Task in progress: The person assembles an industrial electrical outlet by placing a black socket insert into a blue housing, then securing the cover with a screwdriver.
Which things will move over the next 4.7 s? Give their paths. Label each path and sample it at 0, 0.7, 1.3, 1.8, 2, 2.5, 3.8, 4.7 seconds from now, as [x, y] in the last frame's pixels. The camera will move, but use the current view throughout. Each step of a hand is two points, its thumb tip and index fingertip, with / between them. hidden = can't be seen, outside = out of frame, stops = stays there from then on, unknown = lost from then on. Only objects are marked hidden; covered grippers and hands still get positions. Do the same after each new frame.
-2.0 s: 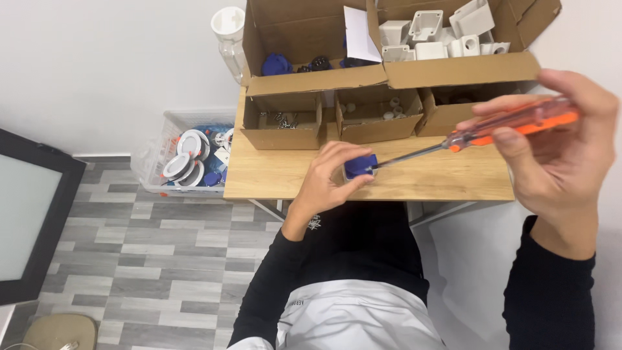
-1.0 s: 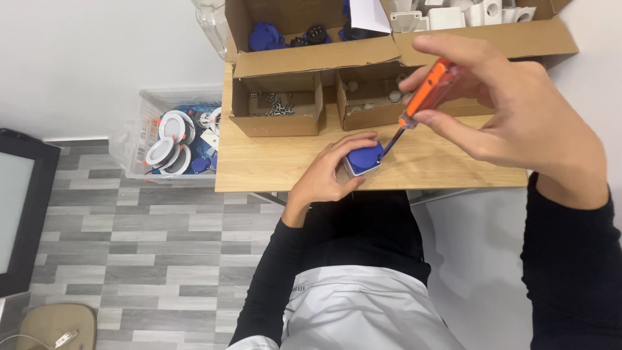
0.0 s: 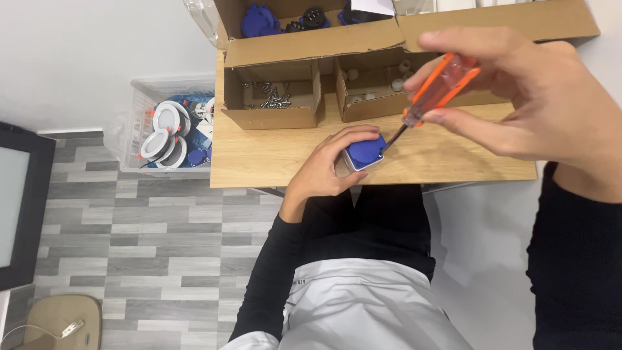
right hand: [427, 119]/[424, 43] [436, 116]/[425, 36] [398, 121]/[431, 45] [397, 110]/[431, 44] [382, 118]/[425, 51] [403, 115]/[422, 46] [382, 120]/[417, 54] [393, 119]/[424, 56]

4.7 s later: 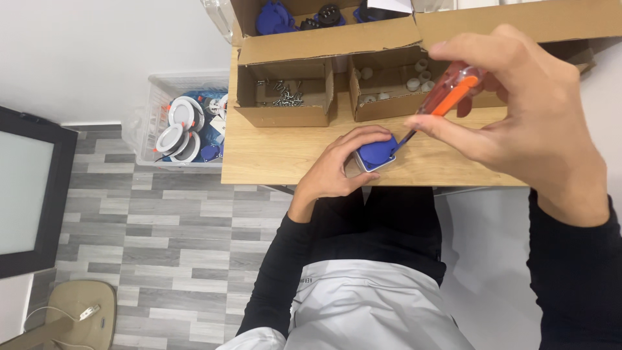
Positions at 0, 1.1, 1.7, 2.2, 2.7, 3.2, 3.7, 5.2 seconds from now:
orange-handled screwdriver: [438, 103] [383, 60] [346, 69] [457, 86] [501, 157] [512, 173] [541, 163] [477, 112]
small metal screw: hidden hidden hidden [320, 77] [342, 141] [352, 160] [396, 181] [439, 174]
left hand: [380, 176]/[389, 138] [388, 173]/[385, 137] [386, 173]/[384, 137] [370, 165]/[355, 135] [347, 151]/[344, 136] [354, 162]/[353, 156] [390, 185]/[391, 163] [382, 178]/[386, 149]
right hand: [404, 118]/[438, 53] [391, 69]/[420, 49] [351, 79]/[361, 74] [482, 83]/[537, 68] [537, 160]/[530, 148] [561, 184]/[542, 163] [572, 150]/[547, 131] [446, 121]/[478, 51]

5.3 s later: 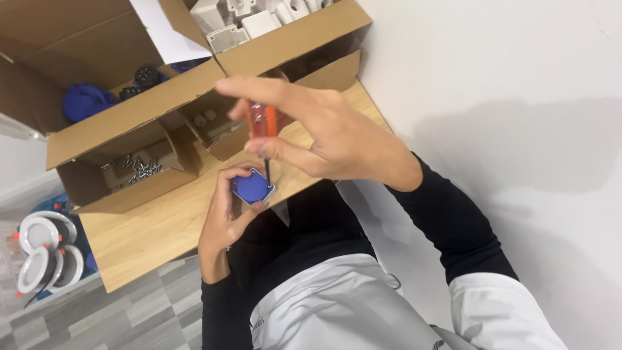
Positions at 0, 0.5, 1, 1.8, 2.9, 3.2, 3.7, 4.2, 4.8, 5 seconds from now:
orange-handled screwdriver: [263, 129] [254, 132] [259, 147] [256, 150] [256, 152] [261, 142] [257, 148] [263, 144] [257, 145] [264, 142]
small metal screw: [269, 188] [259, 187] [249, 187] hidden [241, 193] [249, 191] [242, 191] [248, 191] [245, 193] [251, 192]
left hand: [262, 200]/[250, 176] [264, 200]/[249, 175] [265, 200]/[263, 172] stops
right hand: [252, 148]/[223, 86] [249, 152]/[211, 105] [273, 150]/[221, 110] [234, 170]/[226, 121] [267, 162]/[216, 119] [241, 157]/[230, 109] [277, 155]/[217, 112] [229, 155]/[230, 118] [251, 159]/[224, 117] [235, 160]/[236, 117]

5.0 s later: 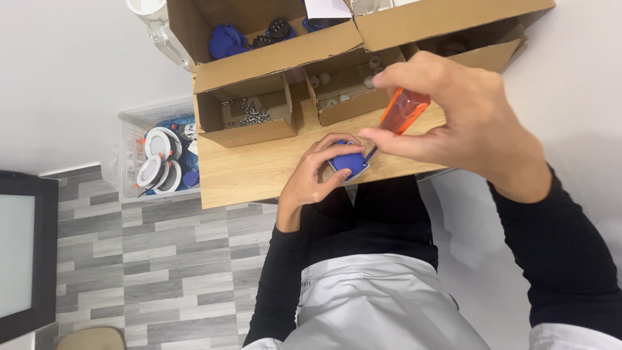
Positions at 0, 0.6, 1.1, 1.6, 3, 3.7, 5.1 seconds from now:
orange-handled screwdriver: [398, 119] [394, 126] [395, 127] [393, 128] [432, 100] [306, 86] [418, 125]
blue and white outlet housing: [348, 162] [347, 163] [348, 163] [348, 163] [347, 159] [343, 151] [347, 159]
left hand: [352, 170]/[363, 151] [351, 169]/[363, 150] [351, 170]/[363, 151] [351, 169]/[364, 150] [353, 167]/[362, 147] [359, 167]/[347, 132] [287, 166]/[284, 153]
right hand: [359, 128]/[381, 85] [411, 137]/[372, 82] [357, 134]/[373, 94] [394, 144]/[376, 90] [429, 107]/[452, 36] [324, 101]/[327, 83] [449, 137]/[488, 121]

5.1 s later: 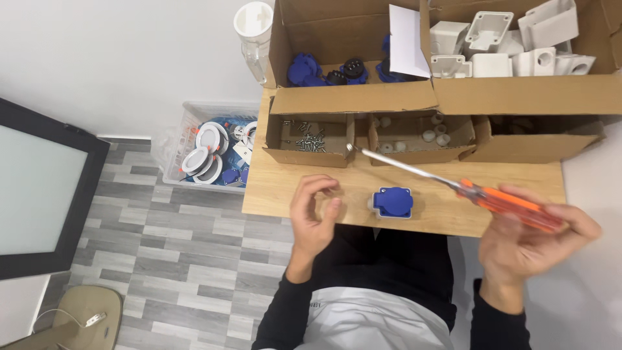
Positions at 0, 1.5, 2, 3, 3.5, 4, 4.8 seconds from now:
orange-handled screwdriver: [476, 193] [507, 266] [503, 263] [553, 241] [504, 196] [473, 190] [475, 196]
small metal screw: [350, 147] [374, 236] [376, 243] [414, 247] [408, 223] [407, 225] [406, 230]
left hand: [338, 197]/[338, 184] [364, 240]/[365, 241] [368, 242]/[371, 247] [393, 223]/[405, 198] [388, 227]/[403, 196] [391, 231]/[403, 191] [391, 231]/[403, 191]
right hand: [507, 214]/[551, 209] [557, 286]/[591, 278] [554, 277]/[585, 268] [592, 243]/outside [528, 183]/[581, 153] [476, 194]/[520, 146] [477, 212]/[503, 154]

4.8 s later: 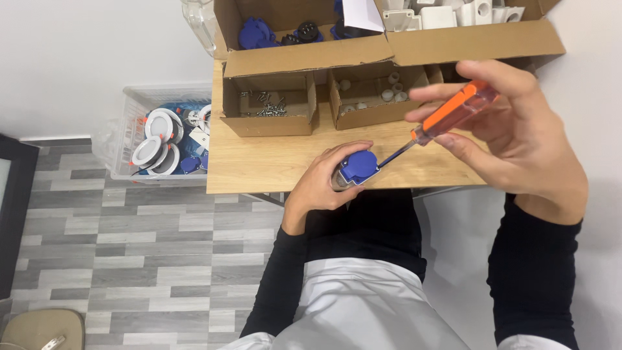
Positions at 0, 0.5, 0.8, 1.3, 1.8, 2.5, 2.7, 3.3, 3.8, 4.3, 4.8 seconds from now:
orange-handled screwdriver: [437, 123] [439, 122] [440, 129] [436, 127] [436, 128] [430, 127] [432, 127] [432, 125] [432, 126] [425, 127] [428, 132]
small metal screw: [377, 168] [378, 169] [378, 167] [380, 165] [380, 164] [381, 166] [382, 166] [386, 166] [395, 162] stops
right hand: [441, 141]/[460, 73] [405, 124]/[463, 70] [394, 135]/[464, 82] [418, 139]/[455, 72] [409, 146]/[452, 82] [395, 126]/[449, 82] [387, 140]/[444, 77] [402, 133]/[433, 84] [427, 141]/[421, 82] [392, 124]/[421, 91] [406, 143]/[413, 99]

